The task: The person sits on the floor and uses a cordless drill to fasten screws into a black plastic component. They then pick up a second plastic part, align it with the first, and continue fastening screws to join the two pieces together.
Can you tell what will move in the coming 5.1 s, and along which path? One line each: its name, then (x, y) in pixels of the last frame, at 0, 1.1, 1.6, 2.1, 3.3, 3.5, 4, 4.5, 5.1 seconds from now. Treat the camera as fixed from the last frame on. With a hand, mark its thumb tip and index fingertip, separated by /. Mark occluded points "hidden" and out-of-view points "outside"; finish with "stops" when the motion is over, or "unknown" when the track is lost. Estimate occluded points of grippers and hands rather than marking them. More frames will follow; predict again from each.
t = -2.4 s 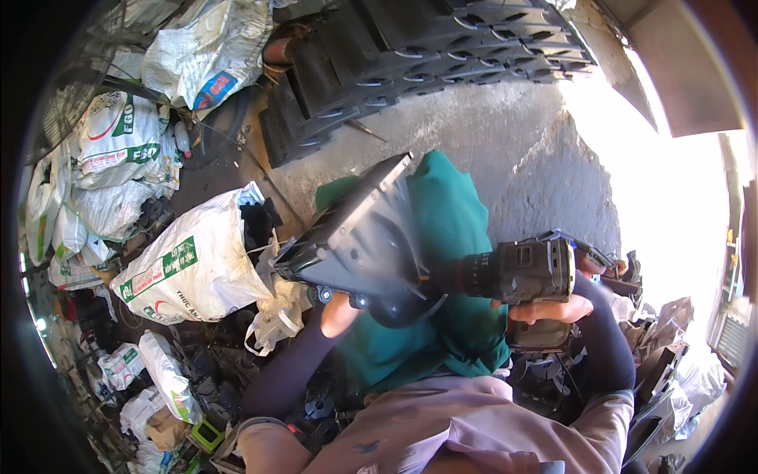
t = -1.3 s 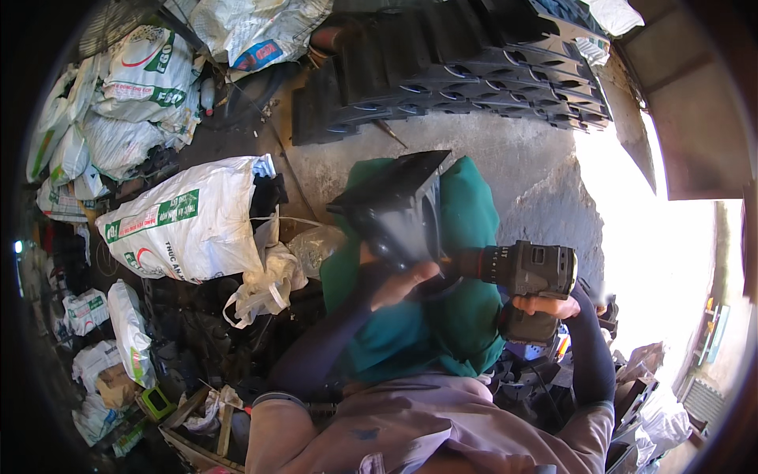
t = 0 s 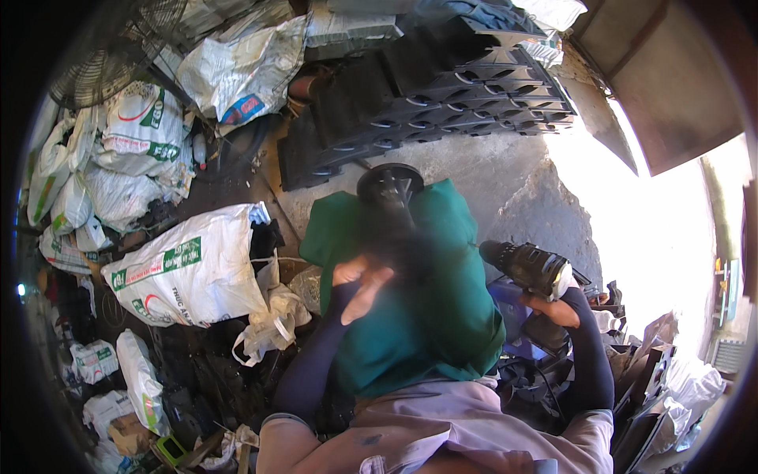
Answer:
black cordless drill with red ring: (533, 273) (530, 227) (512, 201) (509, 199) (509, 201) (506, 197) (503, 198) (527, 208) (531, 250)
left hand: (392, 269)/(385, 271) (314, 256)/(316, 249) (340, 215)/(345, 209) (367, 207)/(372, 200) (376, 212)/(380, 210) (376, 207)/(381, 206) (372, 211)/(378, 210) (322, 230)/(330, 214) (305, 250)/(317, 241)
right hand: (520, 301)/(516, 286) (523, 265)/(504, 235) (511, 236)/(489, 206) (508, 235)/(484, 205) (506, 236)/(485, 215) (502, 230)/(484, 211) (501, 237)/(479, 218) (522, 242)/(508, 222) (525, 270)/(524, 250)

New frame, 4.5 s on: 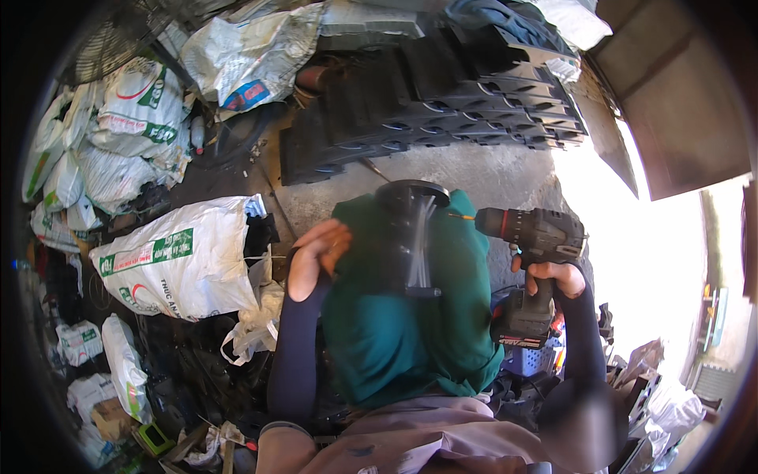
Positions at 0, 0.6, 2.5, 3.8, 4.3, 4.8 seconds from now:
black cordless drill with red ring: (541, 237) (540, 278) (537, 294) (523, 341) (525, 364) (538, 342)
black plastic horn-shaped component: (400, 242) (401, 240) (433, 242) stops
left hand: (326, 238)/(335, 222) (308, 260)/(321, 251) (538, 346)/(545, 318) (489, 318)/(527, 293) (486, 343)/(500, 330) (518, 322)/(536, 301)
right hand: (534, 272)/(520, 248) (532, 298)/(532, 277) (532, 279)/(529, 272) (504, 327)/(516, 304) (513, 354)/(516, 319) (518, 338)/(517, 316)

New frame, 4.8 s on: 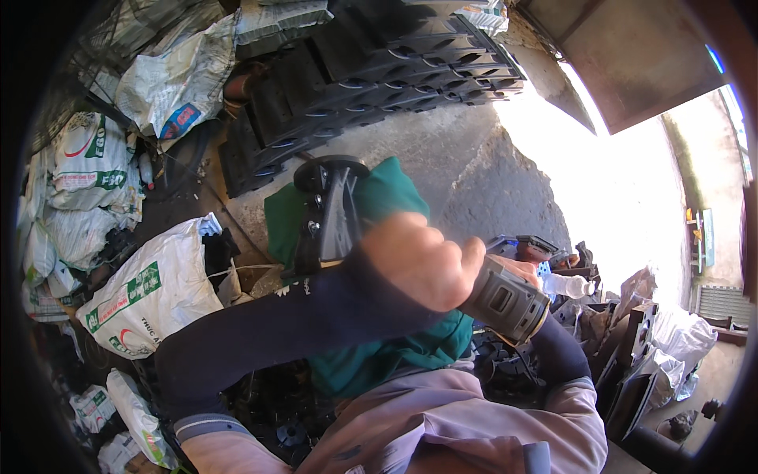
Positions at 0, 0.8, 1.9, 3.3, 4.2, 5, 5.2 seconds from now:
black cordless drill with red ring: (488, 294) (469, 304) (460, 287) (473, 270) (463, 287) (493, 220) (478, 210)
left hand: (451, 276)/(468, 249) (424, 301)/(434, 275) (420, 289)/(414, 263) (430, 267)/(440, 242) (426, 294)/(426, 265) (233, 245)/(240, 232) (246, 262)/(251, 249)
right hand: (469, 294)/(463, 271) (465, 308)/(457, 279) (459, 282)/(455, 255) (464, 268)/(466, 255) (463, 292)/(455, 265) (487, 255)/(471, 243) (476, 254)/(456, 228)

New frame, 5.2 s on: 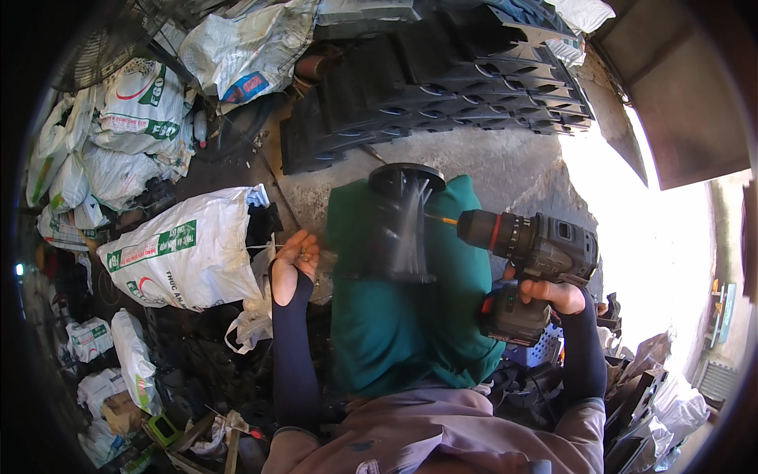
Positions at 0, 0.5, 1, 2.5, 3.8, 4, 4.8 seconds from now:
black plastic horn-shaped component: (393, 226) (391, 225) (360, 221) (373, 228) (379, 227) (380, 227) (386, 228)
left hand: (294, 245)/(302, 232) (313, 241)/(324, 236) (332, 240)/(340, 230) (379, 241)/(380, 238) stops
right hand: (528, 290)/(516, 262) (531, 290)/(516, 256) (532, 289)/(516, 257) (544, 306)/(531, 264) (543, 292)/(534, 262) (540, 295)/(533, 264) (523, 296)/(512, 263)

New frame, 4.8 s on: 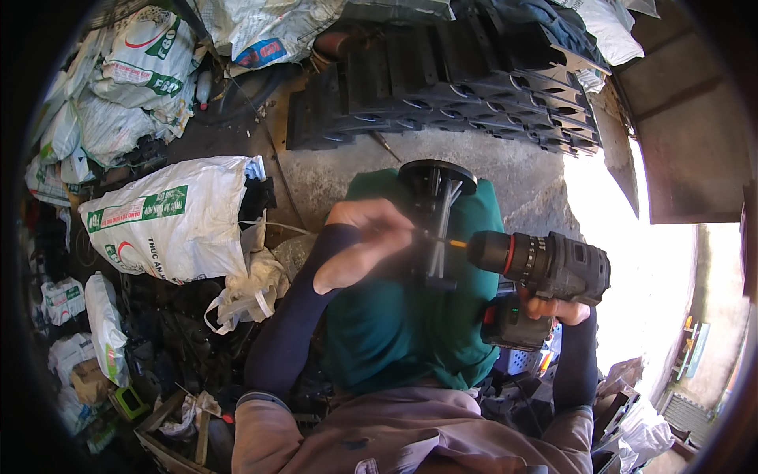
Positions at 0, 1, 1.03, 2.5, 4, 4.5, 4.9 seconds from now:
black cordless drill with red ring: (548, 269) (545, 323) (547, 325) (555, 332) (540, 205) stops
black plastic horn-shaped component: (424, 228) (473, 220) (473, 220) (473, 220) (419, 230) stops
left hand: (406, 239)/(405, 233) (521, 345)/(577, 288) (527, 348)/(581, 291) (526, 296)/(534, 290) (407, 184)/(410, 180) (418, 187)/(415, 184) (418, 184)/(420, 183)
right hand: (534, 309)/(526, 276) (530, 321)/(536, 301) (531, 319)/(536, 300) (481, 259)/(478, 256) (538, 237)/(520, 211) stops

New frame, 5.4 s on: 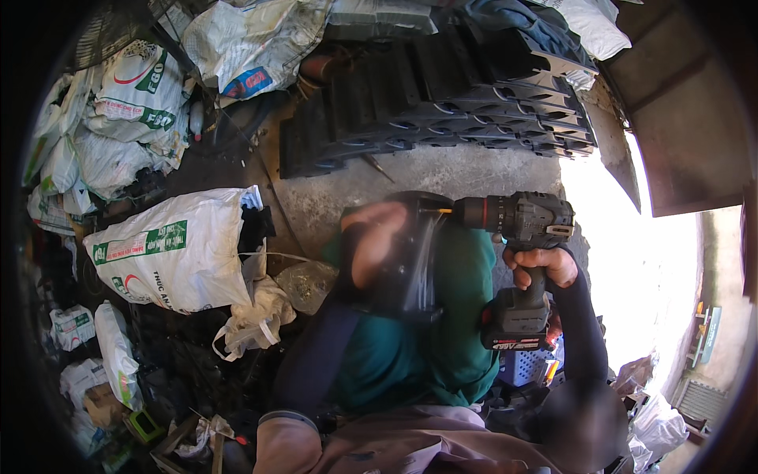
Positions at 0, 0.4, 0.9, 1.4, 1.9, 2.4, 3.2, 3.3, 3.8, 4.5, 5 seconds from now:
black cordless drill with red ring: (526, 223) (527, 222) (530, 222) (529, 221) (527, 220) (527, 238) (546, 310) (548, 310) (559, 321) (534, 363) (537, 348)
left hand: (401, 212)/(407, 209) (400, 212)/(408, 211) (402, 213)/(410, 212) (401, 210)/(413, 212) (382, 169)/(391, 190) (409, 154)/(411, 196) (316, 284)/(335, 277) (320, 294)/(339, 279) (403, 347)/(391, 338) (523, 368)/(544, 320) (523, 357)/(538, 325)
right hand: (523, 259)/(504, 234) (523, 258)/(505, 228) (525, 261)/(506, 239) (525, 258)/(507, 229) (522, 257)/(506, 233) (524, 269)/(516, 256) (537, 330)/(532, 320) (539, 329)/(534, 320) (552, 347)/(552, 327) (511, 359)/(523, 343) (516, 351)/(519, 335)

